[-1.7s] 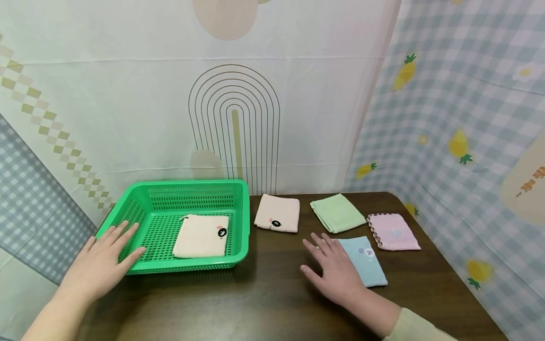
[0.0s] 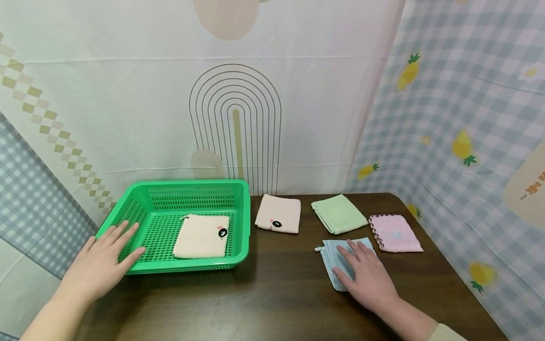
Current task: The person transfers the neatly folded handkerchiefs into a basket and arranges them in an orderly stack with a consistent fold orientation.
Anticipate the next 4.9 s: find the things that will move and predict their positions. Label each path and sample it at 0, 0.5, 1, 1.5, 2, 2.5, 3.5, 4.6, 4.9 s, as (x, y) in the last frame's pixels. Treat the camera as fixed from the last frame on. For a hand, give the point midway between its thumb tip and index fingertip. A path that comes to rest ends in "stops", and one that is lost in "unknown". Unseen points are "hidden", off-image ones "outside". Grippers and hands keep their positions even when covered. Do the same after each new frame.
right hand: (337, 257) (347, 256) (354, 257) (355, 255) (355, 253) (356, 257) stops

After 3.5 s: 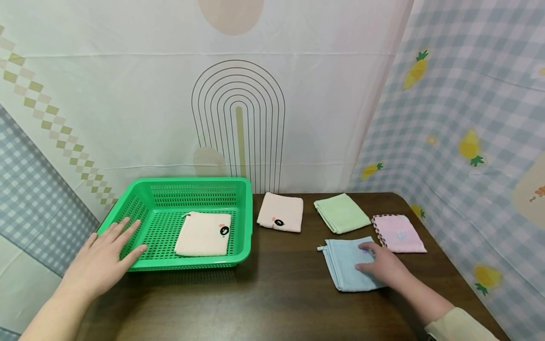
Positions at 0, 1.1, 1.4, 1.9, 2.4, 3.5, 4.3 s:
light blue folded handkerchief: (355, 263) (354, 264) (352, 262) (350, 261) (347, 258) (343, 247) (337, 242)
right hand: (358, 257) (358, 261) (358, 259) (357, 257) (354, 250) (350, 240) (346, 235)

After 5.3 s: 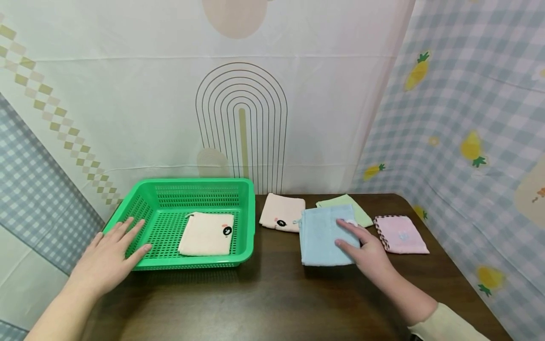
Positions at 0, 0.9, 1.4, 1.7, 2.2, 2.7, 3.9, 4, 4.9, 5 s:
light blue folded handkerchief: (329, 236) (320, 231) (312, 228) (306, 227) (298, 224) (291, 222) (269, 221) (266, 221) (245, 220) (243, 221)
right hand: (338, 230) (329, 226) (322, 223) (317, 221) (308, 219) (302, 217) (279, 215) (277, 214) (254, 212) (253, 212)

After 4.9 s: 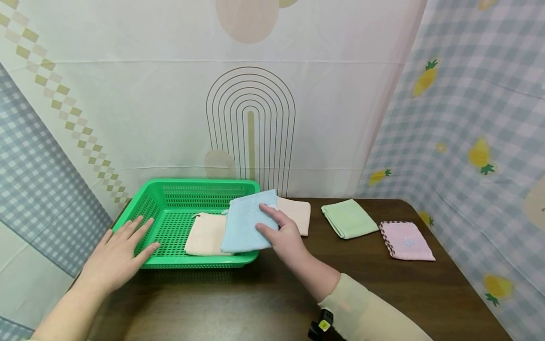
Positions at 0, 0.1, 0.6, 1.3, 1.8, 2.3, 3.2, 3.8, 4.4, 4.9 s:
light blue folded handkerchief: (251, 222) (249, 222) (240, 220) (230, 219) (222, 217) (215, 217) (207, 217) (202, 220) (204, 227) (206, 229)
right hand: (260, 214) (259, 213) (250, 212) (238, 209) (230, 207) (221, 207) (212, 208) (205, 211) (211, 218) (218, 223)

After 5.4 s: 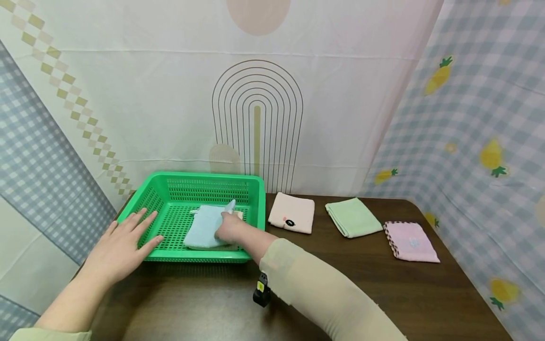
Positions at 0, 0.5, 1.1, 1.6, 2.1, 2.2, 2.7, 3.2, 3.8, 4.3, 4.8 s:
right hand: (222, 224) (225, 224) (228, 222) (226, 217) (224, 212) (224, 211) (221, 211) (219, 212) (224, 219) (236, 224) (250, 231)

